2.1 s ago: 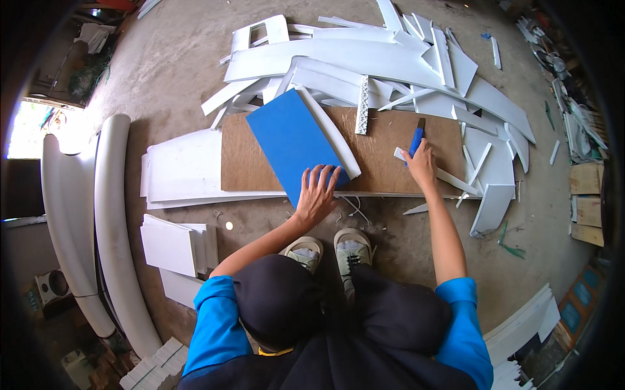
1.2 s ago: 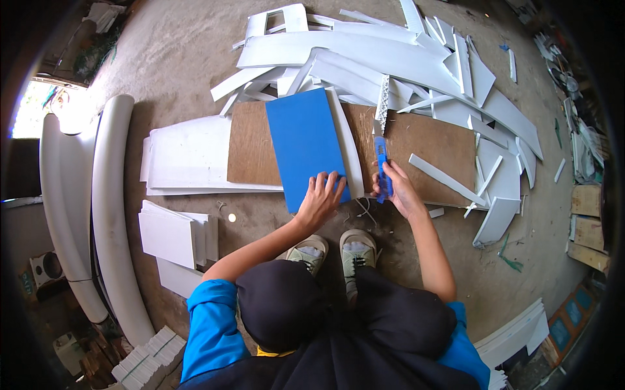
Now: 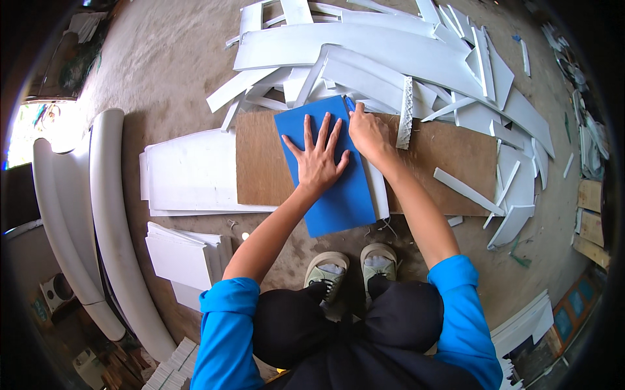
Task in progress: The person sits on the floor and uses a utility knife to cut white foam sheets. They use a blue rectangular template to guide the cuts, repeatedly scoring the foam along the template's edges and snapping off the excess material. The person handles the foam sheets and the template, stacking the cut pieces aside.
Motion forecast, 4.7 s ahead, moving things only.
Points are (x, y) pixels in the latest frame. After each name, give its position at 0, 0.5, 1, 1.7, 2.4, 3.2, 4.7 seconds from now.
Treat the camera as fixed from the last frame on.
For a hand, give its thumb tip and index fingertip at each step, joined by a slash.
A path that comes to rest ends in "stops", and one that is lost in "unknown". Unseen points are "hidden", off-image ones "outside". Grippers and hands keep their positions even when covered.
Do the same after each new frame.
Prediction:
blue rectangular template: (326, 168) (329, 168) (325, 165) (322, 143) (326, 143) (325, 150) (327, 150)
blue utility knife: (352, 111) (356, 124) (374, 198) (374, 175) (388, 209) (337, 91) (390, 211)
rectangular white foam sheet: (376, 180) (376, 177) (365, 145) (360, 128) (367, 135) (372, 153) (367, 137)
left hand: (347, 152)/(341, 122) (349, 152)/(341, 121) (345, 149)/(347, 137) (357, 206)/(366, 182) (360, 199)/(366, 175) (340, 130)/(328, 102) (325, 127)/(311, 105)
right hand: (354, 115)/(362, 113) (356, 131)/(363, 132) (376, 205)/(381, 203) (377, 181)/(382, 180) (390, 212)/(395, 210) (338, 98)/(346, 91) (394, 215)/(397, 210)

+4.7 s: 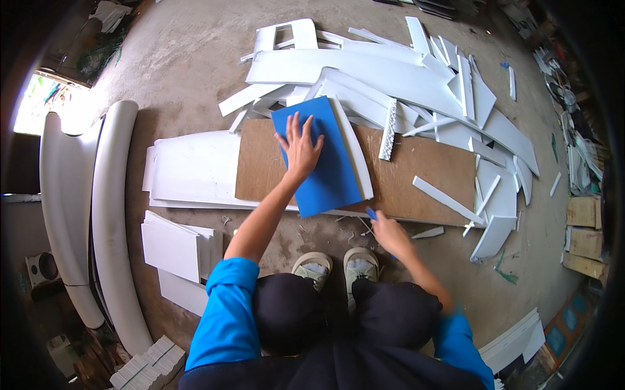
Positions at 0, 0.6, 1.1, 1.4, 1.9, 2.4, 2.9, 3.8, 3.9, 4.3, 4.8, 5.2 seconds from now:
blue rectangular template: (319, 158) (320, 167) (320, 168) (317, 164) (316, 170) (314, 179) (315, 180) (305, 171) (312, 167) (310, 174) (294, 193) (309, 191)
blue utility knife: (373, 215) (334, 105) (341, 126) (361, 200) (369, 226) (323, 115) (320, 118) (399, 187) (413, 166) (419, 192) (429, 267) (429, 267)
rectangular white foam sheet: (354, 148) (359, 165) (362, 173) (352, 145) (347, 147) (358, 176) (359, 178) (339, 151) (350, 153) (360, 173) (363, 180) (353, 151)
left hand: (319, 138)/(309, 117) (324, 102)/(317, 101) (324, 101)/(317, 103) (323, 99)/(315, 101) (305, 105)/(299, 109) (310, 111)/(305, 116) (311, 110)/(305, 113) (292, 105)/(290, 110) (300, 102)/(297, 106) (311, 97)/(309, 93) (330, 92)/(288, 68) (291, 104)/(260, 95)
right hand: (376, 219)/(380, 215) (338, 111)/(343, 108) (343, 131)/(346, 128) (362, 199)/(367, 198) (373, 224)/(378, 221) (326, 120)/(333, 120) (328, 126)/(331, 125) (396, 195)/(402, 194) (408, 175)/(414, 171) (360, 149)/(357, 120) (353, 129)/(353, 91) (355, 117)/(367, 96)

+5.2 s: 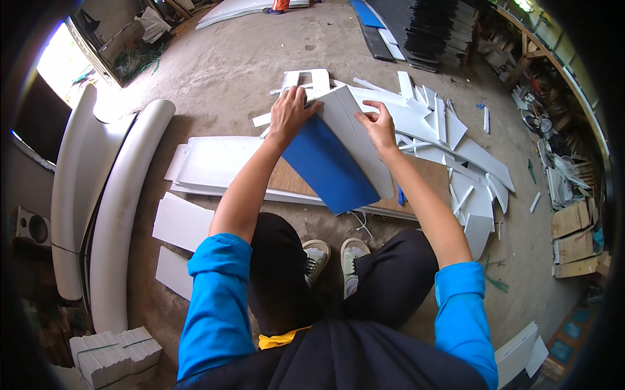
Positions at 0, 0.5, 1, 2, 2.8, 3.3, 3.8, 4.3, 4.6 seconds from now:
blue rectangular template: (322, 166) (323, 187) stops
blue utility knife: (401, 195) (401, 195) (401, 195) (401, 195) (400, 177) (411, 143) (379, 107) (374, 106) (373, 107)
rectangular white foam sheet: (353, 136) (385, 112) (380, 154) (354, 142) (356, 130) (337, 121) stops
left hand: (319, 104)/(302, 97) (316, 106)/(298, 90) (364, 129)/(347, 117) (358, 126)/(359, 109) (358, 110)/(356, 99) (349, 102)/(347, 90) (355, 98)/(348, 94) stops
right hand: (355, 114)/(363, 105) (416, 97)/(419, 95) (404, 125)/(403, 118) (382, 141)/(385, 128) (394, 178)/(396, 177) (408, 153)/(401, 151) (377, 130)/(376, 140) (371, 128)/(375, 136) (368, 130)/(373, 137)

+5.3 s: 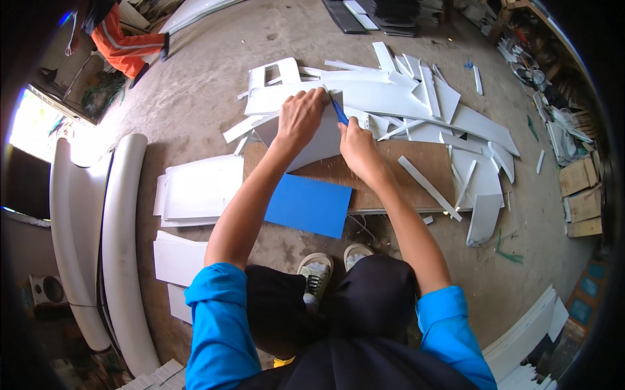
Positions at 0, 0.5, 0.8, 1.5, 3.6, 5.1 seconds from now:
blue utility knife: (340, 113) (342, 120) (338, 124) (344, 128) (339, 138) (342, 154)
left hand: (319, 105)/(318, 94) (327, 110)/(325, 99) (334, 109)/(325, 98) (340, 108)/(329, 100) (336, 104)/(324, 96) (332, 105)/(323, 95)
right hand: (341, 125)/(351, 131) (342, 129)/(352, 135) (339, 134)/(349, 139) (343, 131)/(345, 132) (336, 136)/(338, 136) (337, 150)/(338, 154)

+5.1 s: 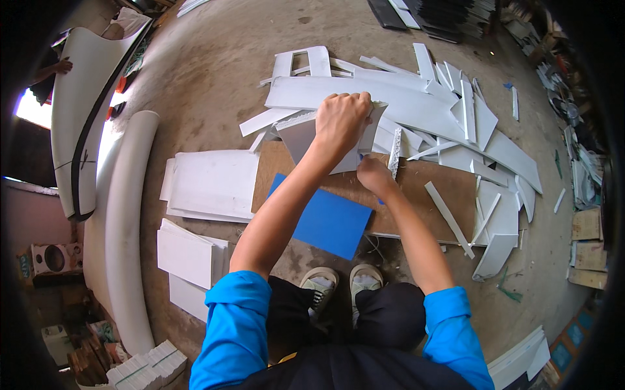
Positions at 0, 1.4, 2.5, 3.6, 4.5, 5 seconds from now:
blue utility knife: (367, 168) (381, 186) hidden (389, 185) stops
rectangular white foam sheet: (326, 138) (311, 138) (180, 216) (183, 255) stops
white foam offcut strip: (372, 127) (344, 113) stops
left hand: (368, 121)/(359, 108) (281, 77)/(276, 83) (181, 294)/(190, 279) (191, 266)/(186, 274) (218, 240)/(203, 224) (286, 262)/(285, 245)
right hand: (363, 165)/(363, 168) (388, 179)/(397, 173) (223, 170)/(225, 158) (208, 230)/(204, 217) (272, 216)/(271, 201) (431, 210)/(432, 203)

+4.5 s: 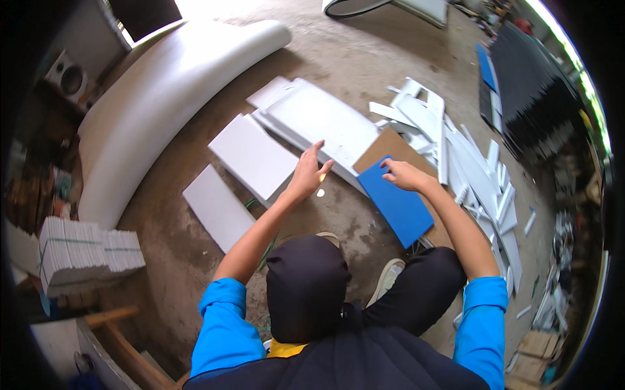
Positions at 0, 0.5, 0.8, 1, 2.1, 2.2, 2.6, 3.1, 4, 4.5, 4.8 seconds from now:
blue utility knife: (444, 213) (444, 213) (444, 213) (444, 213) (446, 226) (447, 231) (453, 231) (453, 231) (453, 231) (451, 234) (451, 247)
long white foam sheet: (471, 171) (471, 171) (471, 171) (471, 171) (467, 161) (471, 162) (495, 144) (479, 155) (478, 225) (473, 221) (470, 224)
left hand: (332, 162)/(321, 142) (399, 211)/(398, 200) (422, 216)/(419, 205) (406, 210)/(404, 202) (422, 114)/(415, 118) (432, 114)/(427, 117) (475, 98)/(471, 101) (448, 101)/(448, 106) (454, 190)/(452, 194) (453, 192)/(450, 193) (443, 216)/(436, 201)
right hand: (384, 177)/(384, 167) (467, 242)/(467, 239) (441, 222)/(444, 215) (436, 218)/(441, 209) (447, 238)/(453, 227) (448, 242)/(454, 231) (458, 234)/(466, 229) (498, 213)/(495, 208) (449, 258)/(461, 256) (449, 246)/(457, 236) (457, 264)/(467, 259)

